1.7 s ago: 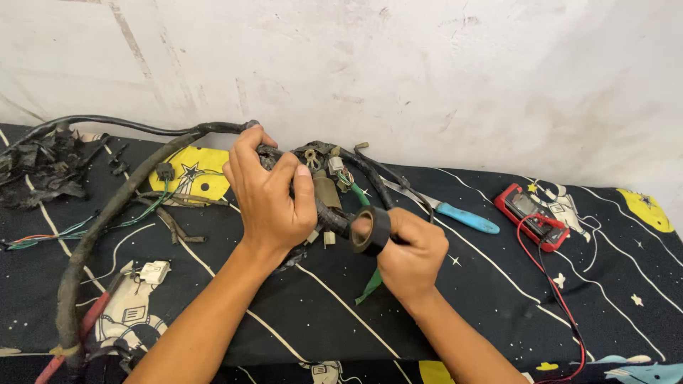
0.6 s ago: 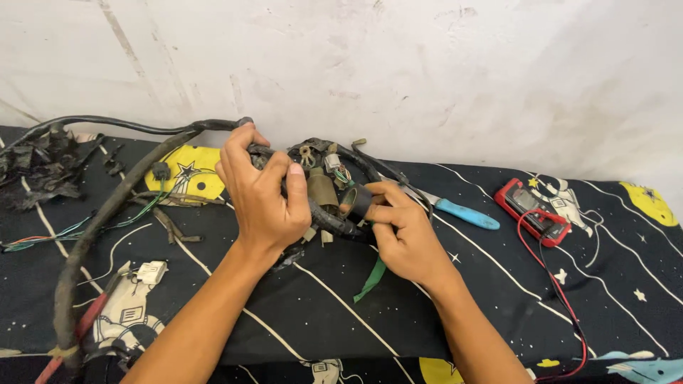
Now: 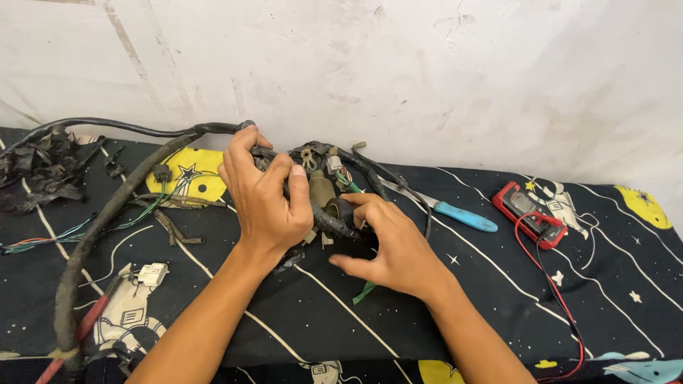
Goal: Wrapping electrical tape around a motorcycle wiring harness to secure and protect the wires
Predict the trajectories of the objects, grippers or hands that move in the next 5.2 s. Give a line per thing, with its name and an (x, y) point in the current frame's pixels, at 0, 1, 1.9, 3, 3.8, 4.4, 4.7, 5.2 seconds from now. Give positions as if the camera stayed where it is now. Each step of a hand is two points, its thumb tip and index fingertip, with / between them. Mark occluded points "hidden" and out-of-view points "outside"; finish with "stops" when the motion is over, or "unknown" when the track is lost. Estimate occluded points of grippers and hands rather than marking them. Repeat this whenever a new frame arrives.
black electrical tape roll: (341, 211) (325, 243) (319, 252) (359, 220) (358, 251) (326, 268) (368, 234) (368, 218)
right hand: (337, 264)/(359, 230) (325, 262)/(338, 213) (328, 257)/(332, 215) (350, 205)/(377, 190) (362, 213)/(382, 195) (343, 255)/(306, 239) (361, 216)/(388, 206) (357, 202)/(377, 160)

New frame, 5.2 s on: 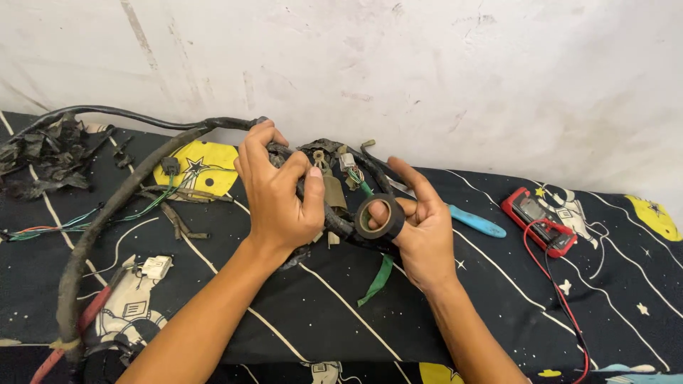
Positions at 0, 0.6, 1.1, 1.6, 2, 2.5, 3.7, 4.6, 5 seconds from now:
black electrical tape roll: (379, 219) (373, 232) (371, 211) (361, 207) (350, 211) (331, 234) (337, 254) (340, 258) (343, 254)
left hand: (313, 170)/(299, 188) (311, 173)/(296, 190) (312, 171)/(296, 187) (312, 172)/(296, 187) (313, 172)/(297, 188) (314, 171)/(300, 189) (331, 226)/(351, 169) (348, 258)/(346, 187) (354, 251)/(349, 196)
right hand: (369, 203)/(390, 161) (373, 233)/(365, 196) (365, 236)/(364, 180) (370, 216)/(363, 179) (361, 218)/(364, 189) (368, 244)/(341, 218) (360, 254)/(368, 257) (368, 255)/(357, 255) (365, 250)/(361, 255)

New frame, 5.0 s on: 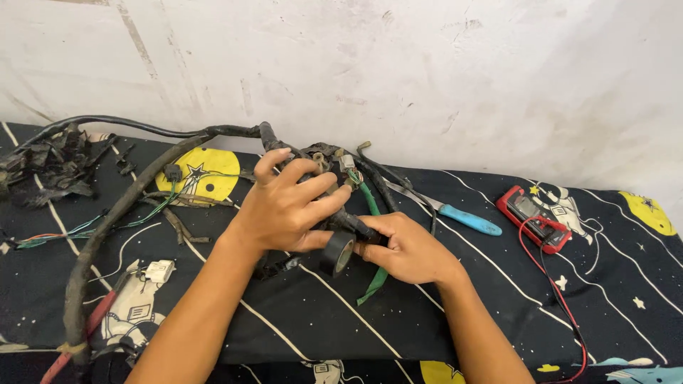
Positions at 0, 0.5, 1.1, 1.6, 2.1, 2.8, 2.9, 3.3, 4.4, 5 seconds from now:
black electrical tape roll: (338, 253) (341, 231) (350, 222) (365, 190) (363, 187) (354, 199) hidden hidden (328, 236) (323, 247)
motorcycle wiring harness: (338, 217) (326, 202) (322, 200) (328, 201) (333, 202) (331, 202) (333, 201) (329, 200) (324, 205) (322, 205)
left hand: (349, 250)/(344, 196) (346, 217)/(342, 203) (336, 225)/(337, 172) (346, 228)/(346, 163) (352, 228)/(343, 174) (337, 233)/(338, 185) (336, 230)/(338, 185) (329, 225)/(335, 187) (322, 190)/(333, 192) (328, 187)/(331, 190)
right hand: (360, 249)/(357, 254) (348, 256)/(343, 198) (353, 253)/(343, 194) (365, 212)/(366, 161) (366, 203)/(379, 167) (357, 205)/(360, 185) (358, 201)/(355, 191) (367, 243)/(335, 202) (339, 231)/(340, 196) (327, 241)/(341, 218)

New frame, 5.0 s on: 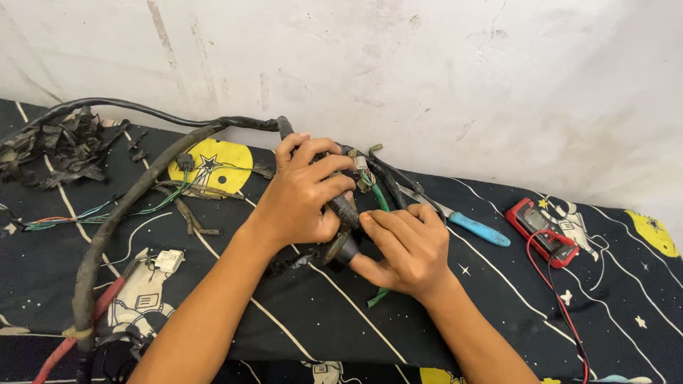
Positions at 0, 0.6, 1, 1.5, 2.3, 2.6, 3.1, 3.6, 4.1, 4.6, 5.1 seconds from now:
black electrical tape roll: (341, 249) (350, 245) (362, 233) (374, 214) (380, 200) (375, 205) hidden hidden hidden (326, 235) (338, 236)
left hand: (348, 188)/(351, 191) (346, 188)/(354, 191) (349, 189)/(352, 194) (349, 189)/(347, 194) (346, 190)/(378, 164) (327, 202)/(385, 188) (329, 199)/(372, 205) (323, 202)/(352, 206) (316, 203)/(358, 182) (351, 180)/(334, 184) (355, 182)/(333, 186)
right hand: (346, 243)/(362, 221) (354, 233)/(362, 223) (366, 217)/(377, 237) (371, 202)/(373, 248) (366, 191)/(371, 205) (364, 205)/(369, 229) (364, 212)/(367, 222) (377, 256)/(360, 192) (357, 227)/(354, 198) (339, 234)/(350, 211) (330, 246)/(321, 234)

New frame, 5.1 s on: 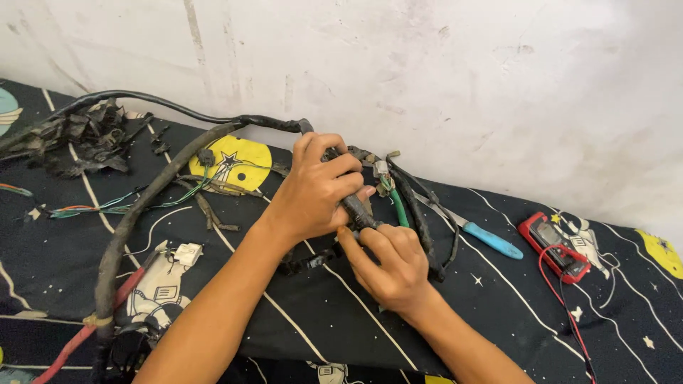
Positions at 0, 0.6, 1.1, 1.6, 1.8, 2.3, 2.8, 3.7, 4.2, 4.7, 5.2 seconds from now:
black electrical tape roll: (360, 241) (374, 243) (386, 229) (392, 209) (392, 207) (393, 202) (393, 198) (356, 236) (348, 240) (351, 241) (389, 221)
motorcycle wiring harness: (354, 207) (354, 208) (353, 207) (355, 206) (355, 207) (353, 199) (359, 198) stops
left hand: (377, 188)/(355, 191) (373, 186)/(354, 197) (372, 188)/(350, 198) (372, 186)/(354, 197) (370, 185)/(354, 197) (343, 206)/(372, 154) (348, 202)/(338, 110) (347, 208)/(358, 123) (347, 209)/(363, 128) (349, 203)/(364, 128) (352, 204)/(365, 131)
right hand: (351, 251)/(342, 238) (367, 228)/(371, 213) (372, 210)/(365, 197) (381, 197)/(377, 196) (378, 195)/(385, 199) (421, 208)/(412, 189) (405, 201)/(409, 182) (380, 211)/(369, 223) (359, 246)/(374, 237) (368, 229)/(365, 215) (400, 208)/(406, 186)

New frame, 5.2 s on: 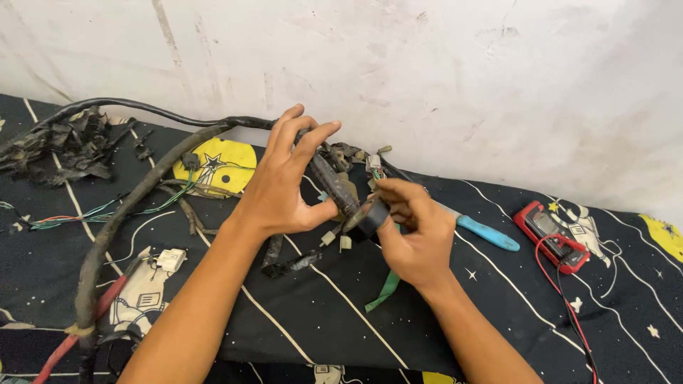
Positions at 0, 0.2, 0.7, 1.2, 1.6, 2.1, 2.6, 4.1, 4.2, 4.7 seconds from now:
black electrical tape roll: (367, 219) (378, 205) (378, 194) (373, 197) (364, 197) (341, 224) (325, 238) (358, 211) (364, 203) (375, 193)
right hand: (378, 204)/(384, 181) (376, 189)/(384, 176) (367, 187)/(393, 184) (388, 199)/(378, 169) (375, 196)/(375, 177) (356, 207)/(360, 202) (355, 253)/(346, 238) (366, 198)/(382, 174) (366, 193)/(380, 174) (371, 180)/(392, 185)

